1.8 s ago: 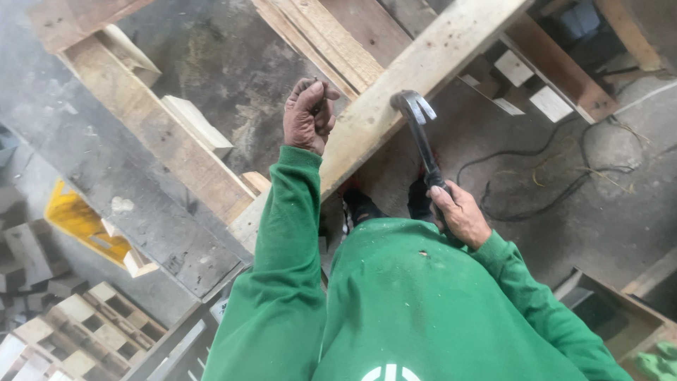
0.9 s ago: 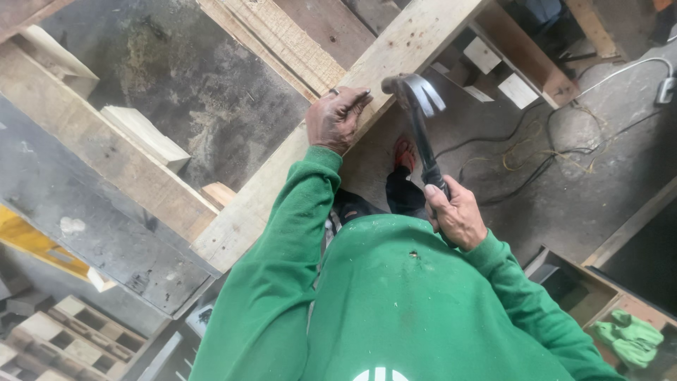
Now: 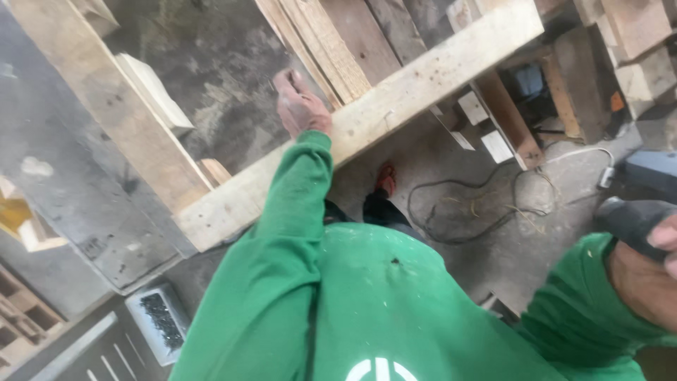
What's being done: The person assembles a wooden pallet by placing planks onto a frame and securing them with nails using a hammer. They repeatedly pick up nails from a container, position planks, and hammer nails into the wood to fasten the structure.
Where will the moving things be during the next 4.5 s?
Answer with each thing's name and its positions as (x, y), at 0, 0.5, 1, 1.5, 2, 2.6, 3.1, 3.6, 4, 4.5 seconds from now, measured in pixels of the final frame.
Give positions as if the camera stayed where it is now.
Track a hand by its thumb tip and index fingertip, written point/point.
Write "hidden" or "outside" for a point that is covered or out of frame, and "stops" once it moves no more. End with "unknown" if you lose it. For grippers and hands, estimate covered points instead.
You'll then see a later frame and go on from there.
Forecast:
claw hammer with black handle: (640, 222) (516, 178) (443, 152) (399, 73) (397, 7) (409, 5) stops
bunch of dark nails: (325, 94) (273, 79) (290, 81) (307, 82) hidden hidden hidden hidden hidden hidden
left hand: (290, 71)/(289, 71) (297, 63)/(296, 68) (308, 62)/(308, 67) (316, 70)/(313, 76) (293, 73)/(286, 72) outside (176, 2)/(188, 9) outside outside/(179, 1) (190, 30)/(198, 15)
right hand: (534, 182)/(515, 179) (452, 197)/(443, 202) (432, 202)/(425, 204) (418, 115)/(429, 99) outside outside outside outside outside outside

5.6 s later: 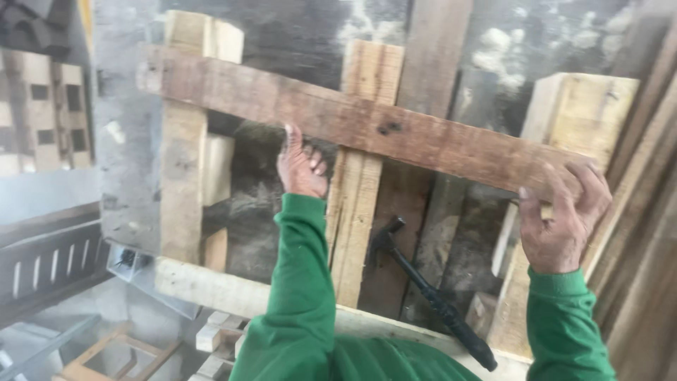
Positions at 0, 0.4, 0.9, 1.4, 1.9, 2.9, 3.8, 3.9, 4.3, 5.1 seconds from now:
reddish-brown wooden plank: (360, 124) (299, 137) (276, 143) (386, 59) (402, 119) (372, 92) (399, 84) (398, 84) (383, 82) (381, 78)
left hand: (291, 125)/(298, 137) (287, 140)/(299, 134) (263, 153)/(286, 159) (367, 20)/outside (456, 95)/(455, 74) (417, 126)/(420, 48) (580, 137)/(579, 80) (575, 139)/(580, 76) (575, 139)/(566, 91) (581, 137)/(570, 88)
right hand: (523, 189)/(543, 167) (472, 189)/(483, 175) (457, 247)/(463, 236) (320, 287)/(321, 268) (647, 175)/(648, 171) (600, 127)/(597, 122) (604, 130)/(610, 124) (602, 133)/(604, 127) (589, 157)/(609, 147) (567, 176)/(560, 172)

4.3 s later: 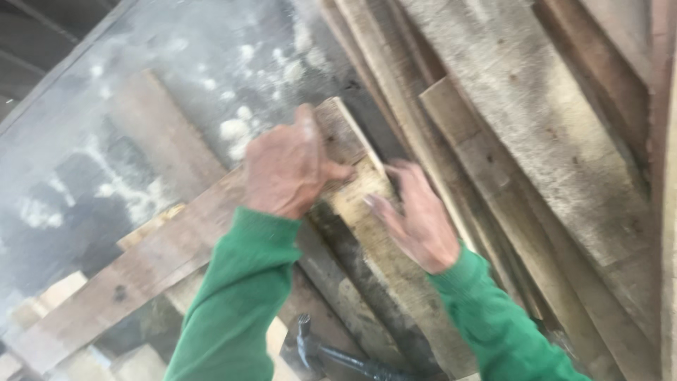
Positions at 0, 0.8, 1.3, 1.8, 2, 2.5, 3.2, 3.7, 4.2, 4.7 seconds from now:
claw hammer with black handle: (349, 361) (349, 361) outside (374, 363) (407, 366) (439, 277) (436, 239) (428, 219) (481, 222) (453, 233)
bunch of dark nails: hidden hidden hidden (268, 330) (257, 355) (291, 303) (298, 136) (327, 117) (299, 123) (324, 109)
left hand: (354, 169)/(307, 141) (358, 163)/(310, 134) (266, 158)/(280, 133) (249, 305)/(255, 294) (227, 329)/(234, 325) (268, 273)/(284, 277) (319, 123)/(315, 113) (340, 113)/(342, 105) (306, 109)/(310, 101) (334, 108)/(327, 95)
right hand: (362, 193)/(379, 161) (383, 197)/(386, 185) outside outside/(407, 364) outside/(426, 380) (436, 322)/(436, 305) (440, 288)/(439, 281) (429, 282)/(429, 269) (444, 298)/(439, 272) (444, 290)/(433, 284)

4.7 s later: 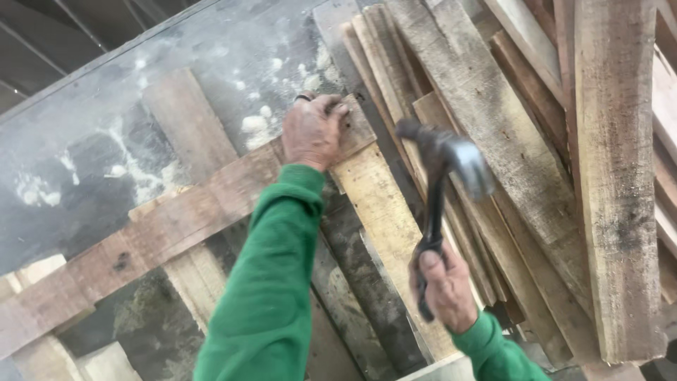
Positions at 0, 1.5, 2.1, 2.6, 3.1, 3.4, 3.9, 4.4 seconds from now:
claw hammer with black handle: (435, 210) (425, 159) (437, 148) (415, 163) (571, 227) (418, 156) (393, 272) (267, 320)
reddish-brown wooden plank: (190, 219) (189, 222) (187, 222) (186, 220) (187, 222) (185, 219) (170, 221) (170, 221)
bunch of dark nails: (336, 109) (282, 120) (278, 116) (280, 121) (290, 117) (291, 106) (276, 175) (237, 342)
left hand: (345, 108)/(339, 100) (283, 96)/(289, 86) (282, 94)/(286, 92) (282, 99)/(292, 96) (289, 99)/(290, 85) (293, 94)/(287, 75) (259, 165)/(258, 151) (187, 328)/(211, 330)
right hand: (428, 256)/(417, 259) (431, 192)/(429, 204) (446, 183)/(438, 181) (428, 174)/(430, 180) (419, 173)/(412, 171) (424, 185)/(422, 192) (400, 328)/(402, 319) (270, 361)/(273, 349)

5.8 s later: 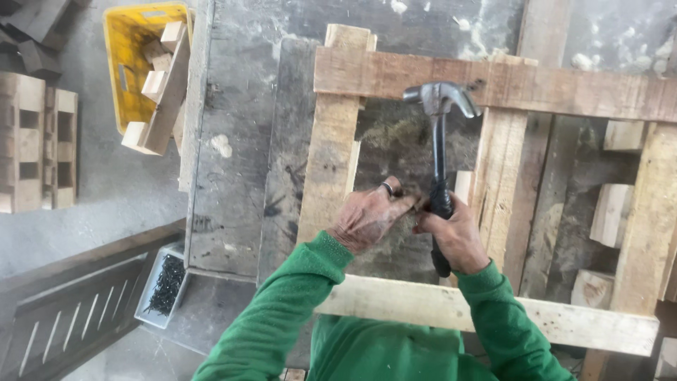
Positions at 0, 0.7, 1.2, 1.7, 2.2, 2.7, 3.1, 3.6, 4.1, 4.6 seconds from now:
claw hammer with black handle: (439, 169) (407, 156) (383, 153) (387, 157) (427, 161) (415, 91) (414, 25) (367, 17) (411, 21) (402, 178)
reddish-brown wooden plank: (513, 86) (513, 86) (487, 91) (489, 93) (493, 89) (491, 92) (462, 93) (496, 95) (483, 96) (468, 96)
bunch of dark nails: (410, 201) (337, 160) (321, 21) (333, 23) (338, 17) (329, 21) (389, 60) (388, 58) (384, 64) (332, 12)
left hand: (398, 210)/(417, 195) (345, 150)/(344, 149) (326, 6)/(326, 17) (344, 24)/(344, 29) (347, 24)/(348, 21) (339, 14)/(341, 16) (384, 59)/(390, 54) (388, 66)/(382, 66) (385, 62)/(383, 67) (335, 7)/(333, 13)
right hand: (421, 216)/(423, 206) (386, 191)/(396, 192) (370, 172)/(377, 180) (375, 167)/(379, 174) (406, 198)/(411, 199) (409, 115)/(408, 127) (433, 38)/(438, 59) (383, 22)/(407, 37) (431, 31)/(448, 50) (436, 184)/(426, 163)

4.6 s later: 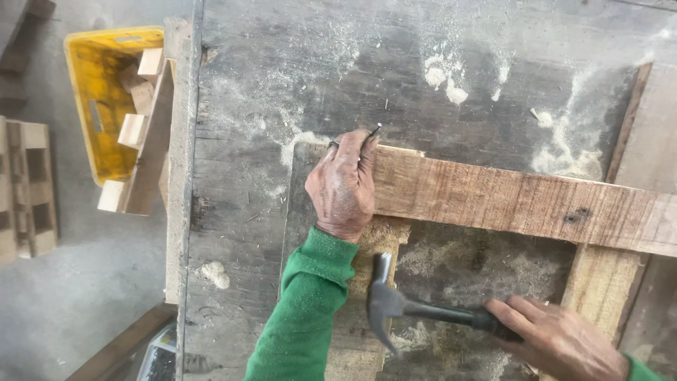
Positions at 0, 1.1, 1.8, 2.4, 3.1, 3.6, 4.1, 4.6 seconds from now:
claw hammer with black handle: (450, 315) (485, 332) (457, 339) (527, 191) (438, 153) (506, 159) (530, 267) (438, 310)
reddish-brown wooden plank: (540, 206) (568, 209) (564, 208) (526, 181) (580, 199) (568, 204) (568, 209) (548, 188)
bunch of dark nails: (369, 140) (360, 132) (336, 126) (470, 184) (470, 168) (452, 165) (391, 125) (375, 137)
left hand: (375, 136)/(370, 137) (370, 126)/(369, 129) (343, 120)/(349, 124) (460, 194)/(472, 176) (463, 169)/(469, 166) (451, 162)/(450, 159) (387, 129)/(380, 138) (386, 135)/(383, 134)
right hand: (498, 335)/(484, 303) (484, 378)/(477, 363) (441, 377)/(443, 368) (549, 244)/(557, 250) (473, 196)/(497, 195) (538, 215)/(557, 216) (537, 306)/(526, 300) (504, 325)/(482, 291)

